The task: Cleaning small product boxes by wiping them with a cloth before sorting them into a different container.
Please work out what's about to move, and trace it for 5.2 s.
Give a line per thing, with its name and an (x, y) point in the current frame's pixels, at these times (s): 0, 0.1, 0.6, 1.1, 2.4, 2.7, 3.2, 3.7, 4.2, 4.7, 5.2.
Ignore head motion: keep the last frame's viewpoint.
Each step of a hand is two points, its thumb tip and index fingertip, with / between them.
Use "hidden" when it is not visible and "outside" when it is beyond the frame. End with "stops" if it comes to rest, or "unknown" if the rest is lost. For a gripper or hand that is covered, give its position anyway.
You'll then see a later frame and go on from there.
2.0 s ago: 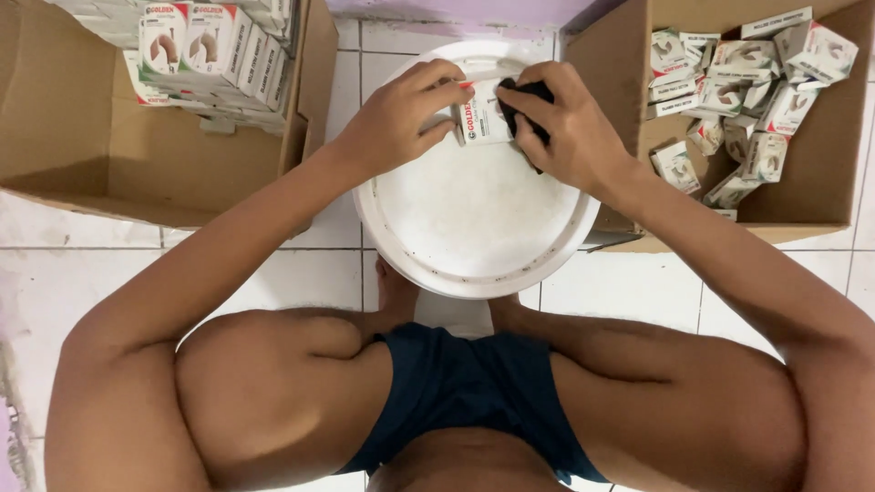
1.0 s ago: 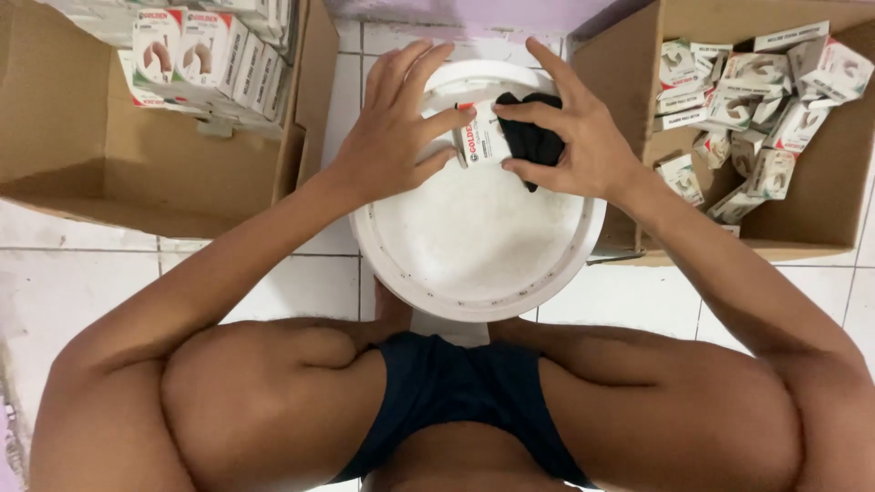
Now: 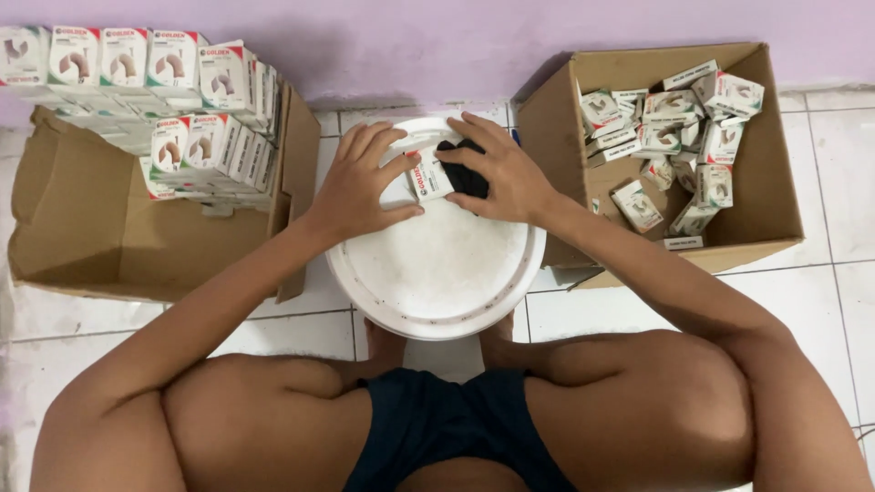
small white product box with red and green print: (432, 175) (430, 175) (425, 194) (431, 190) stops
black cloth: (466, 168) (459, 176) (467, 189) (459, 204) (467, 180) (460, 199) (469, 176) (470, 178) (459, 200) (465, 173) (465, 185)
left hand: (422, 206)/(420, 164) (428, 208)/(420, 162) (427, 229)/(412, 179) (430, 242)/(452, 142) (442, 229)/(439, 133) stops
right hand: (445, 200)/(437, 157) (440, 204)/(430, 161) (441, 201)/(427, 183) (452, 225)/(430, 218) (441, 203)/(425, 190) (439, 210)/(423, 201) (441, 197)/(425, 185) (441, 193)/(426, 181) (427, 209)/(417, 201) (432, 197)/(420, 188) (430, 199)/(422, 189)

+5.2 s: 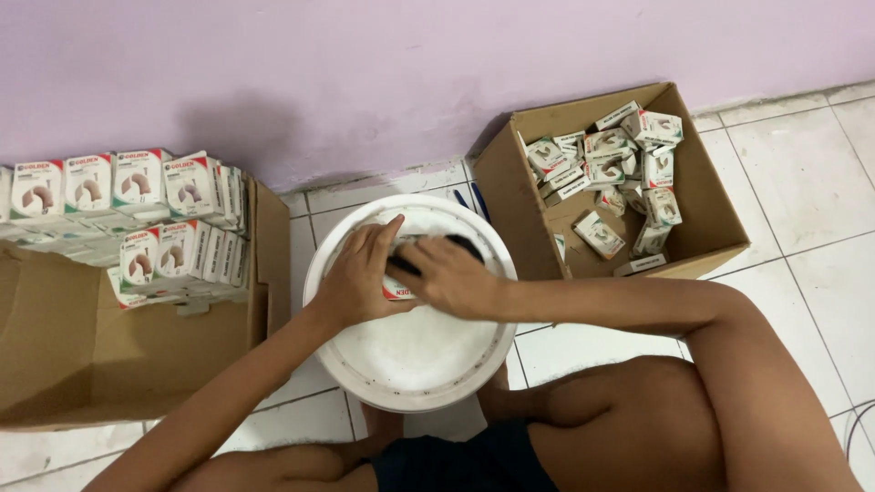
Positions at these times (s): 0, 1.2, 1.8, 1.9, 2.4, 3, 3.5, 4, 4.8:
small white product box with red and green print: (406, 271) (404, 269) (406, 271) (405, 269) (407, 273) (406, 264) (406, 267) (404, 267) (410, 234)
black cloth: (433, 257) (435, 250) (433, 249) (433, 252) (429, 251) (429, 269) (441, 236) (441, 261) (445, 246)
left hand: (419, 303)/(402, 219) (415, 300)/(399, 215) (421, 301)/(402, 217) (420, 300)/(401, 216) (416, 300)/(400, 218) (415, 298)/(400, 217) (420, 299)/(401, 217) (423, 296)/(410, 225) (388, 232)/(406, 203)
right hand: (403, 276)/(394, 268) (401, 271)/(393, 264) (404, 268)/(392, 261) (405, 266)/(391, 260) (400, 278)/(391, 276) (400, 283)/(391, 276) (404, 275)/(394, 265) (437, 264)/(417, 251) (433, 232)/(415, 210)

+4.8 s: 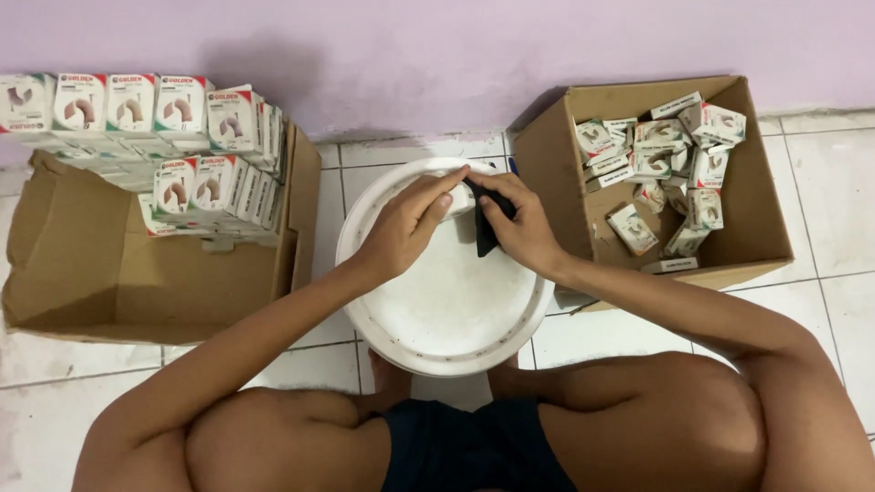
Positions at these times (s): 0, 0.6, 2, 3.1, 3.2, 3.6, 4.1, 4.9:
small white product box with red and green print: (461, 197) (440, 201) (440, 201) (433, 209) stops
black cloth: (492, 215) (475, 229) (487, 227) (484, 213) (492, 208) (507, 221) (504, 216) (507, 209)
left hand: (442, 191)/(463, 163) (418, 211)/(439, 178) (401, 206)/(421, 187) (442, 223)/(428, 211) (441, 220)/(428, 210) (434, 222)/(429, 203) (440, 227)/(436, 210) (440, 221)/(436, 212)
right hand: (482, 198)/(468, 173) (469, 227)/(450, 198) (493, 203)/(479, 172) (481, 208)/(464, 180) (487, 202)/(475, 174) (477, 213)/(473, 183) (464, 206)/(461, 203) (479, 200)/(477, 181)

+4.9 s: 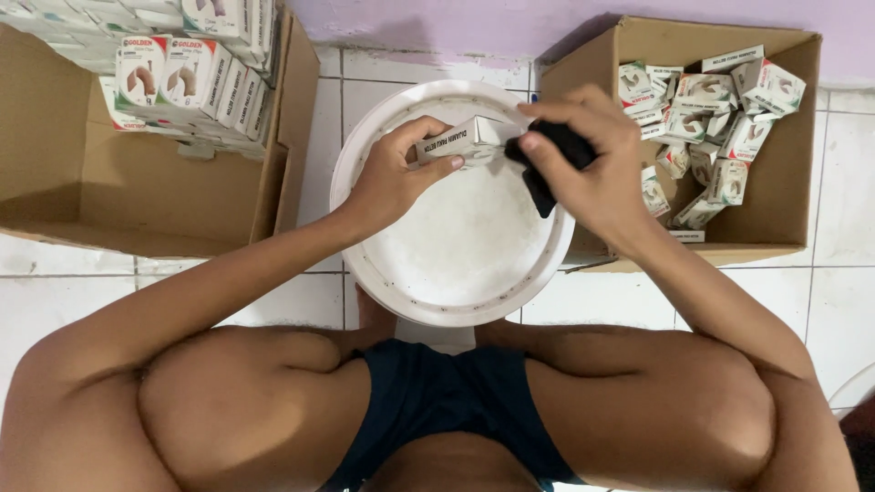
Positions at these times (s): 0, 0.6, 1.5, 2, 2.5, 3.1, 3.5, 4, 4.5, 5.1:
small white product box with red and green print: (458, 142) (456, 145) (472, 144) (470, 138) (474, 152) (475, 159) (473, 185) (457, 193) (453, 176) (442, 184)
black cloth: (550, 157) (502, 143) (527, 158) (524, 151) (519, 159) (502, 173) (487, 215) (477, 189) (466, 209) (462, 178)
left hand: (462, 160)/(458, 148) (464, 163)/(454, 153) (467, 163)/(469, 138) (464, 156)/(462, 97) (488, 166)/(476, 140) (474, 222)/(477, 110) (459, 242)/(485, 144) (456, 245)/(480, 153) (472, 228)/(457, 139) (455, 218)/(432, 135)
right hand: (519, 141)/(519, 117) (502, 154)/(497, 124) (551, 139)/(545, 122) (544, 141)/(551, 116) (531, 153)/(535, 129) (499, 186)/(482, 167) (479, 225)/(462, 220) (472, 217)/(459, 206) (476, 200)/(469, 177) (458, 203)/(442, 166)

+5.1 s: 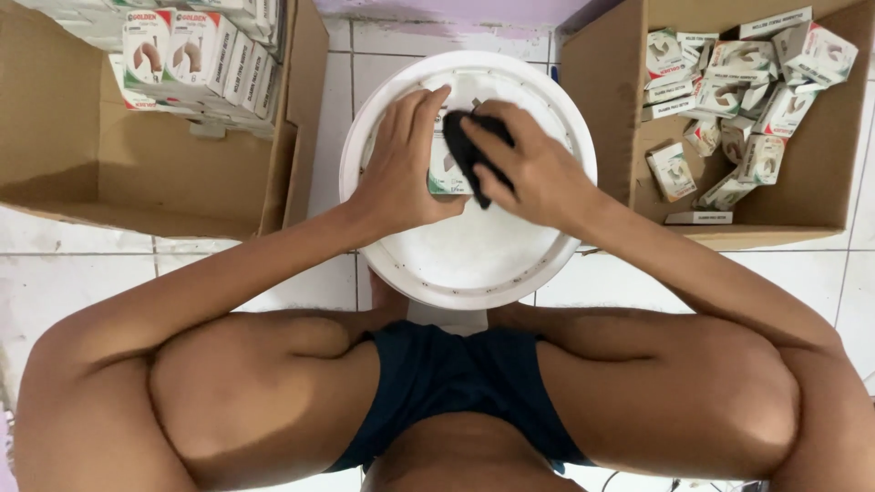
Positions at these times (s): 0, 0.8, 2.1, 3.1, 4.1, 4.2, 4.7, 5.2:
small white product box with red and green print: (455, 157) (456, 152) (484, 157) (488, 158) (487, 153) (488, 151) (488, 154) (493, 161)
black cloth: (477, 150) (483, 145) (520, 139) (530, 132) (507, 160) (509, 150) (517, 160) (522, 131)
left hand: (469, 193)/(446, 104) (470, 196)/(474, 81) (482, 204)/(501, 85) (485, 211)/(509, 93) (480, 200)/(507, 85) (480, 202)/(508, 86) (483, 206)/(514, 91) (473, 207)/(509, 94)
right hand: (472, 178)/(456, 138) (475, 167)/(461, 138) (486, 155)/(474, 146) (480, 160)/(470, 147) (481, 179)/(464, 161) (485, 174)/(470, 146) (488, 171)/(477, 143) (494, 173)/(476, 156)

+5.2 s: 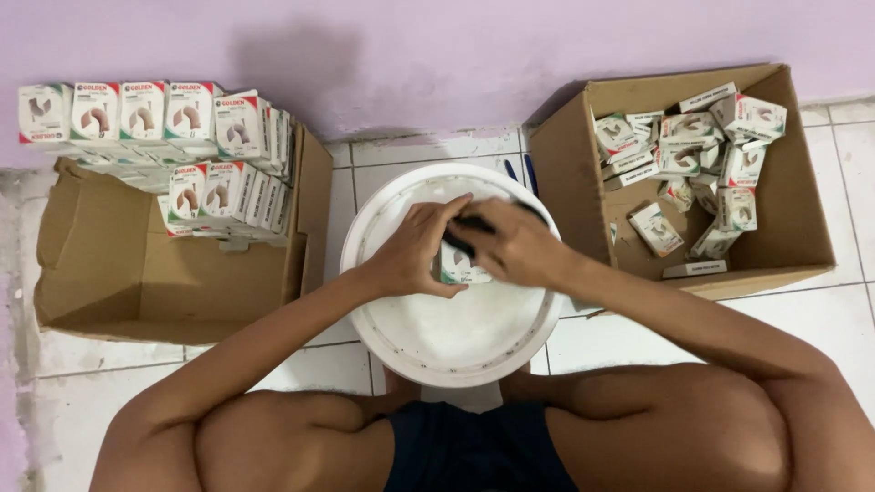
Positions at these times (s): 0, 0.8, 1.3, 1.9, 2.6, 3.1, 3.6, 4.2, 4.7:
black cloth: (485, 225) (484, 235) (475, 246) (481, 261) (478, 254) (495, 226) (485, 257) (483, 256) (494, 243)
left hand: (456, 292)/(470, 198) (460, 294)/(468, 195) (458, 293)/(466, 193) (459, 296)/(469, 197) (458, 295)/(465, 194) (462, 295)/(464, 196) (461, 293)/(465, 199) (464, 291)/(469, 204) (470, 308)/(480, 202)
right hand: (467, 262)/(451, 249) (461, 265)/(443, 244) (456, 271)/(441, 263) (456, 277)/(439, 261) (458, 272)/(442, 262) (458, 252)/(444, 237) (451, 272)/(439, 264) (455, 264)/(446, 253) (461, 280)/(447, 267)

